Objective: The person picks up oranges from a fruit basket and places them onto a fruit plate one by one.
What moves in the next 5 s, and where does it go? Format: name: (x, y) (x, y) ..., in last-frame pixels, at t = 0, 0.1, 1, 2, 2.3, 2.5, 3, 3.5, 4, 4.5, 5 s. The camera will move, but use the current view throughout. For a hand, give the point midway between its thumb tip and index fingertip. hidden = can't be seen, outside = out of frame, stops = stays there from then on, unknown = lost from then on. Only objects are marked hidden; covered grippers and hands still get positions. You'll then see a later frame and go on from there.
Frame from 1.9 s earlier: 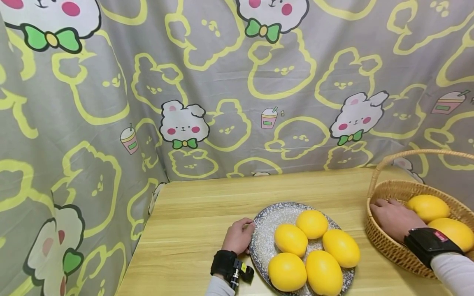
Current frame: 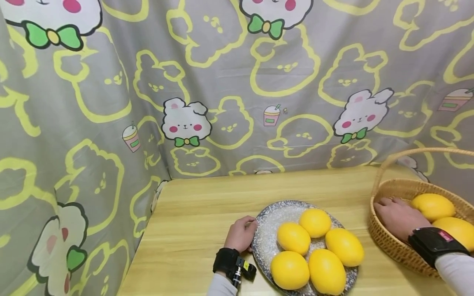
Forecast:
small yellow citrus fruit: (389, 214) (389, 214) (389, 215) (389, 214) (389, 214) (389, 214) (389, 214) (404, 206) (410, 193) (397, 189) (373, 194)
right hand: (385, 211) (385, 211) (385, 212) (385, 212) (385, 212) (386, 212) (384, 218) (394, 209) (402, 187) (385, 185) (364, 194)

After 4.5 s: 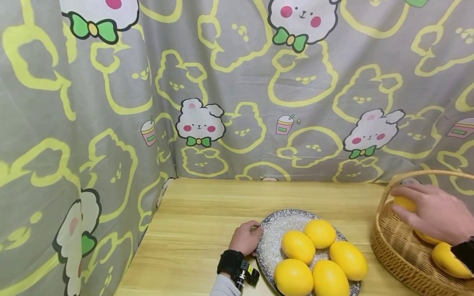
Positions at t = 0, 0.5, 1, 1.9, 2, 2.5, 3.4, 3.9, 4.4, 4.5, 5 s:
small yellow citrus fruit: (407, 206) (384, 208) (373, 213) (343, 219) (339, 219) (322, 217) (315, 213) (310, 212) (306, 212) (305, 212) (300, 211)
right hand: (395, 201) (375, 207) (366, 213) (335, 220) (331, 220) (314, 218) (308, 214) (303, 214) (299, 214) (298, 214) (294, 213)

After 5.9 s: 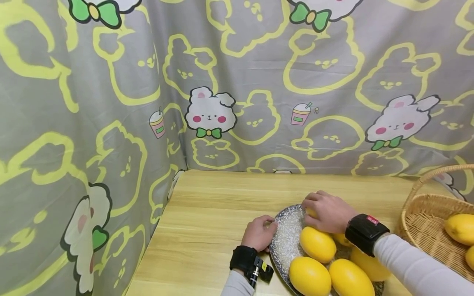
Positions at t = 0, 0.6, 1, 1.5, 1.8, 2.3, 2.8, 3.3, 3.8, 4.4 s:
right hand: (309, 214) (307, 216) (306, 217) (305, 218) (307, 217) (316, 216) (331, 219) (353, 220) (385, 223) (434, 234)

